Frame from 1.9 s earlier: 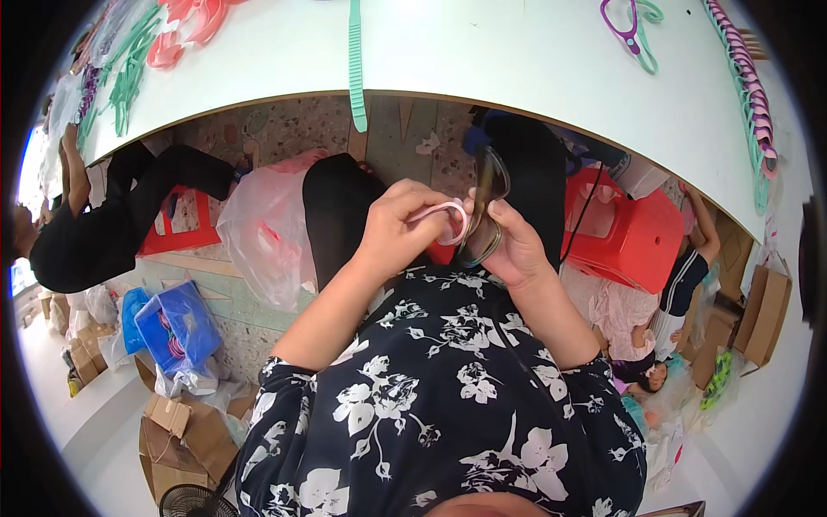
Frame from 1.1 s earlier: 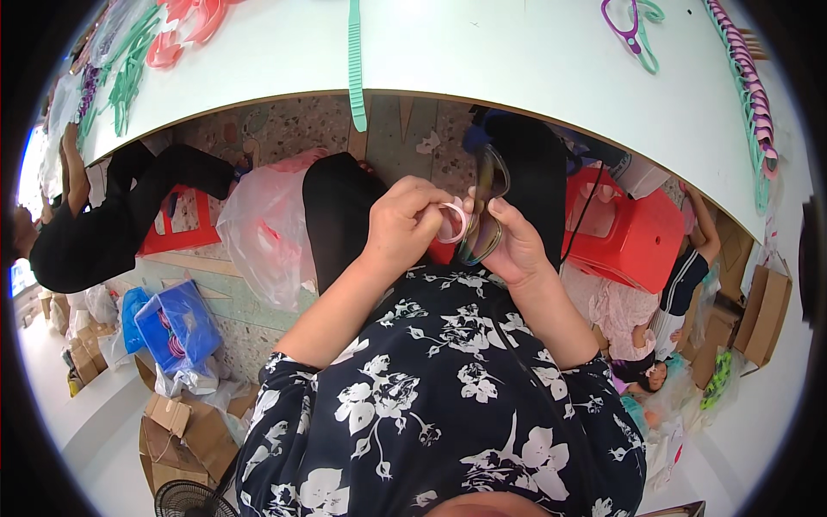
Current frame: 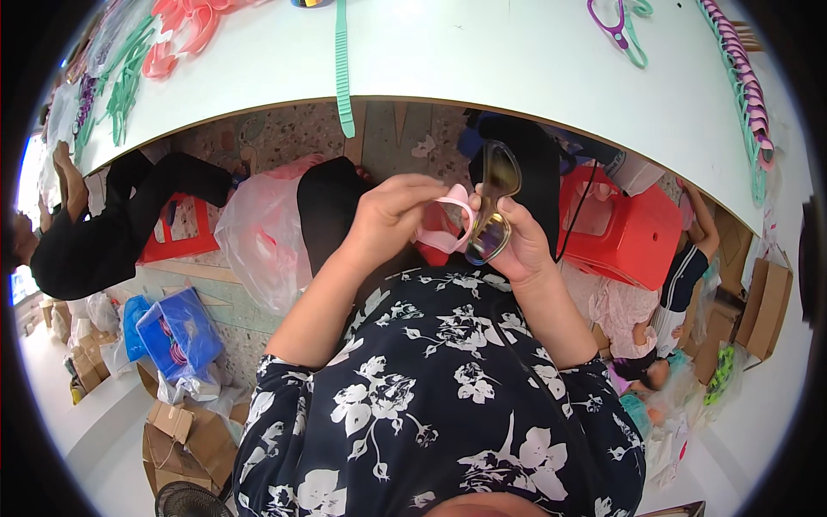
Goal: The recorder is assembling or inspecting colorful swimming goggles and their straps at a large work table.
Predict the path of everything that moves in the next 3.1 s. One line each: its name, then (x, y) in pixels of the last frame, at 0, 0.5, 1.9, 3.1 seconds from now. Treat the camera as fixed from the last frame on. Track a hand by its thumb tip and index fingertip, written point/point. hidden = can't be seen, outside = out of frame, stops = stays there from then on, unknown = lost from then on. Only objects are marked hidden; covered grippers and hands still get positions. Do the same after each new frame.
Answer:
pink silicone goggle gasket: (447, 221) (443, 228) (428, 215) (438, 215)
rainbow mirrored goggle lens: (494, 203) (484, 221) (457, 213) (464, 224)
left hand: (424, 201)/(440, 190) (418, 161)/(441, 177) (423, 181)/(430, 189) (431, 213)/(445, 192)
right hand: (507, 201)/(476, 187) (497, 214)/(466, 204) (472, 233)/(484, 204) (477, 241)/(492, 214)

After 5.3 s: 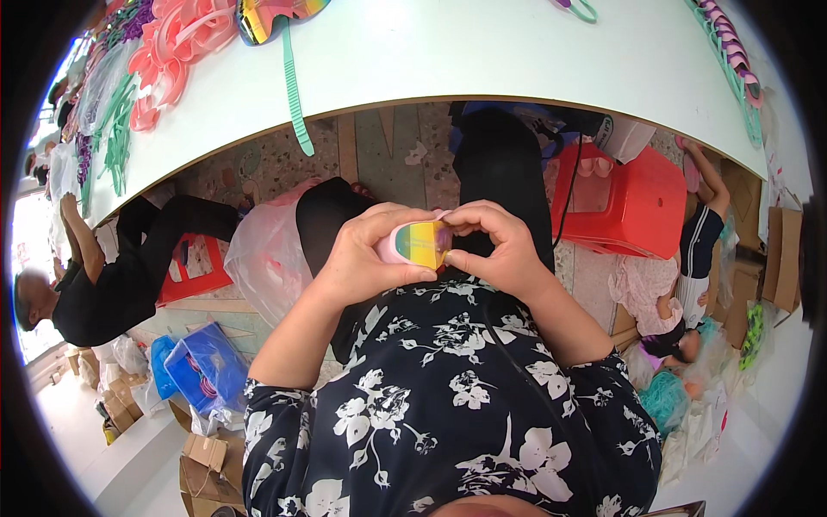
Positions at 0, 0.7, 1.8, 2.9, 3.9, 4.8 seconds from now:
pink silicone goggle gasket: (392, 244) (420, 254) (412, 260) (423, 263) stops
rainbow mirrored goggle lens: (424, 243) (424, 254) (406, 241) (421, 258) (427, 259) (429, 261)
left hand: (431, 278)/(432, 217) (414, 292)/(423, 225) (398, 271)/(395, 211) (409, 274)/(397, 227) (426, 282)/(410, 227) (428, 284)/(412, 231)
right hand: (451, 256)/(451, 222) (460, 244)/(446, 232) (434, 287)/(426, 223) (492, 247)/(453, 235) (441, 234)/(444, 234) (441, 237)/(443, 238)

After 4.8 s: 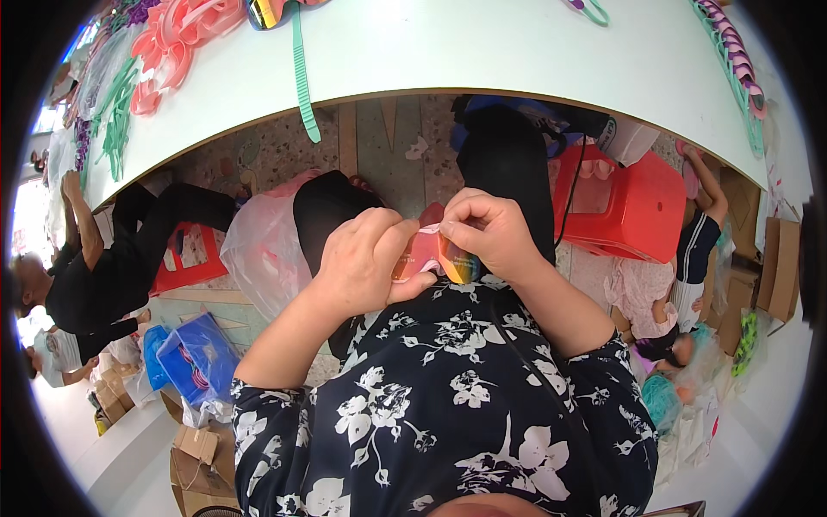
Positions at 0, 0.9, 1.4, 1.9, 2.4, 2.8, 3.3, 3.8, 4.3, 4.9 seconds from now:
pink silicone goggle gasket: (426, 258) (431, 258) (431, 262) (433, 263) (432, 259) (426, 254) (423, 252) (427, 248) (427, 237) (432, 214)
rainbow mirrored goggle lens: (432, 255) (435, 249) (431, 251) (429, 253) (434, 249) (429, 244) (424, 239) (426, 234) (427, 220) (435, 198)
left hand: (431, 277)/(416, 224) (428, 272)/(413, 224) (433, 275)/(417, 230) (433, 278)/(417, 231) (429, 276)/(413, 221) (422, 268)/(404, 217) (415, 255)/(397, 215) (407, 248)/(395, 216) (413, 236)/(394, 202) (428, 218)/(395, 187)
right hand: (445, 230)/(446, 232) (459, 208)/(448, 212) (453, 235)/(449, 230) (451, 235)/(456, 232) (489, 193)/(488, 194) (470, 179)/(465, 161) (485, 220)/(459, 222) (494, 224)/(472, 222) (492, 217)/(469, 207) (497, 216)/(474, 180)

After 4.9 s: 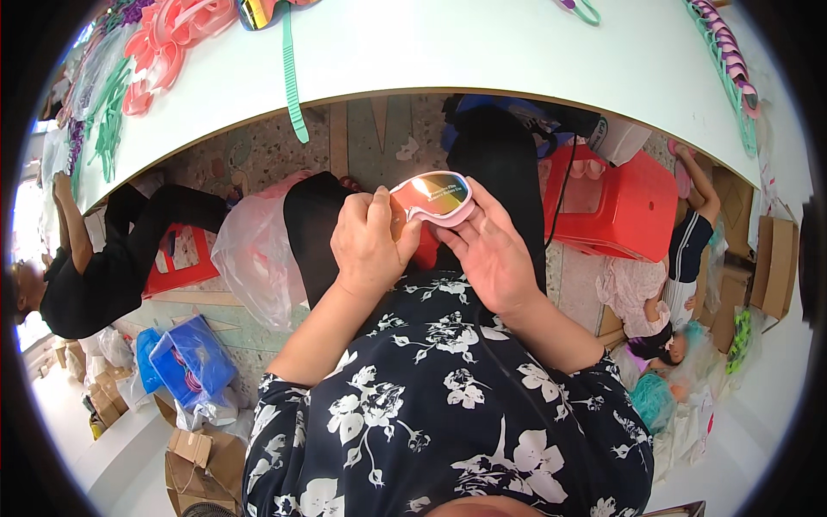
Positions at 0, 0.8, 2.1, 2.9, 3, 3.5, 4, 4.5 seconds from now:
pink silicone goggle gasket: (421, 215) (424, 210) (435, 225) (437, 246) (438, 248) (432, 247) (425, 246) (425, 243)
rainbow mirrored goggle lens: (424, 198) (426, 193) (443, 210) (440, 238) stops
left hand: (417, 218)/(384, 188) (418, 212)/(393, 182) (440, 239)/(417, 196) (437, 259)/(424, 222) (438, 262)/(426, 223) (432, 260)/(417, 215) (423, 252)/(415, 212) (408, 203)/(402, 200)
right hand: (486, 216)/(464, 180) (473, 216)/(456, 200) (446, 222)/(433, 219) (442, 260)/(447, 224) (447, 264)/(447, 227) (443, 256)/(447, 218) (436, 253)/(444, 215) (443, 256)/(452, 213)

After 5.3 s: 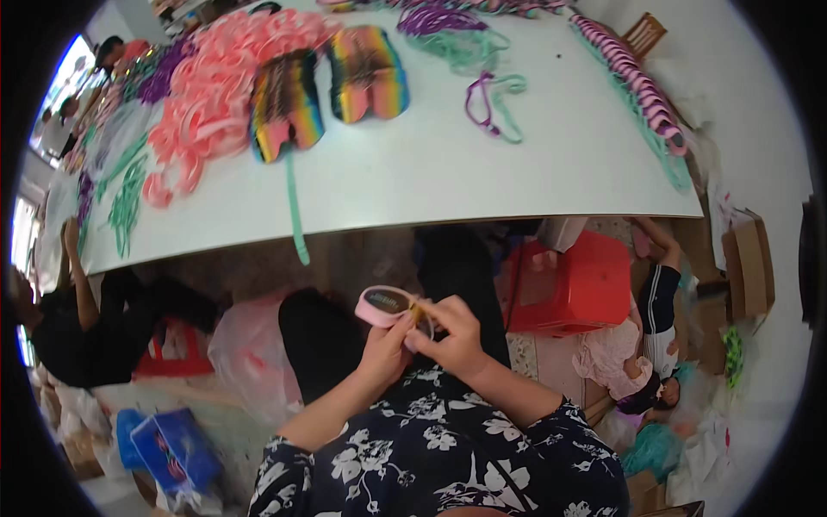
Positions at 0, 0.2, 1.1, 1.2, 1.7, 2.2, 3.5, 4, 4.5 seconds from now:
pink silicone goggle gasket: (381, 314) (380, 313) (371, 321) (365, 321) (410, 326) (403, 334) (453, 315) (451, 326) (459, 343)
rainbow mirrored goggle lens: (399, 308) (399, 309) (387, 316) (379, 312) (427, 322) (426, 328) (462, 324) (457, 331) (462, 336)
purple goggle frame with green strap: (488, 105) (488, 105) (495, 91) (497, 117) (434, 325) (428, 334) (461, 322) (455, 327) (461, 336)
left hand: (405, 316)/(413, 304) (409, 323)/(411, 314) (403, 333)/(405, 315) (398, 330)/(399, 311) (439, 340)/(446, 326) (439, 346)/(439, 322) (466, 322)/(453, 290) (458, 315)/(452, 294) (460, 326)/(462, 304)
right hand: (407, 337)/(418, 305) (407, 337)/(424, 301) (504, 98)/(512, 94) (507, 129)/(511, 121) (460, 335)/(457, 316) (455, 330)/(451, 314) (468, 306)/(467, 300) (473, 298)/(477, 280) (482, 332)/(482, 319)

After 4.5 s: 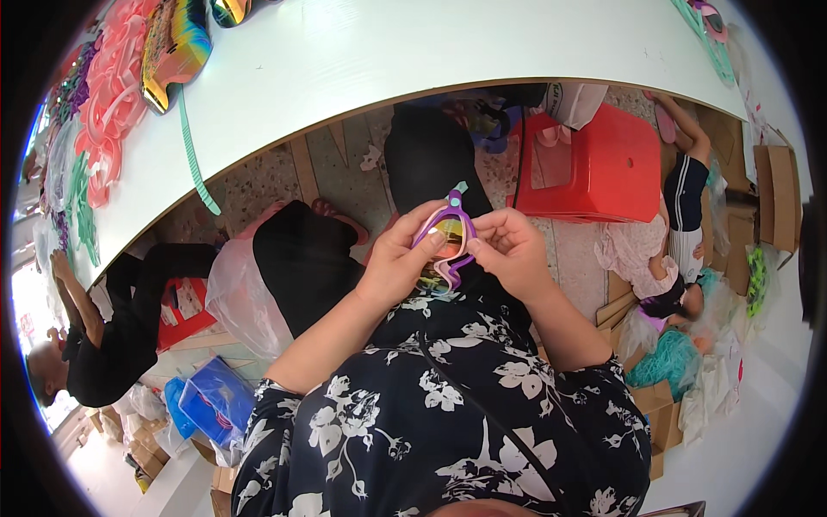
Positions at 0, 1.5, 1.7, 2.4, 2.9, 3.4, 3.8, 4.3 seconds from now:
pink silicone goggle gasket: (442, 260) (441, 270) (444, 268) (433, 243) (443, 255) (428, 197) (428, 243) (449, 272)
rainbow mirrored goggle lens: (446, 249) (442, 263) (444, 262) (443, 256) (448, 248) (430, 205) (430, 236) (457, 266)
purple goggle frame with green strap: (447, 247) (443, 257) (446, 255) (445, 249) (448, 245) (432, 204) (429, 236) (457, 259)
left hand: (441, 237)/(443, 206) (429, 234)/(429, 234) (433, 235)/(433, 236) (426, 269)/(412, 262) (434, 258)/(424, 248) (350, 221)/(339, 205) (385, 215)/(389, 207) (433, 235)/(437, 217)
right hand: (471, 244)/(471, 225) (459, 239)/(456, 232) (462, 231)/(462, 231) (448, 272)/(466, 242) (473, 263)/(463, 212) (459, 237)/(459, 180) (423, 283)/(458, 221) (468, 231)/(468, 221)

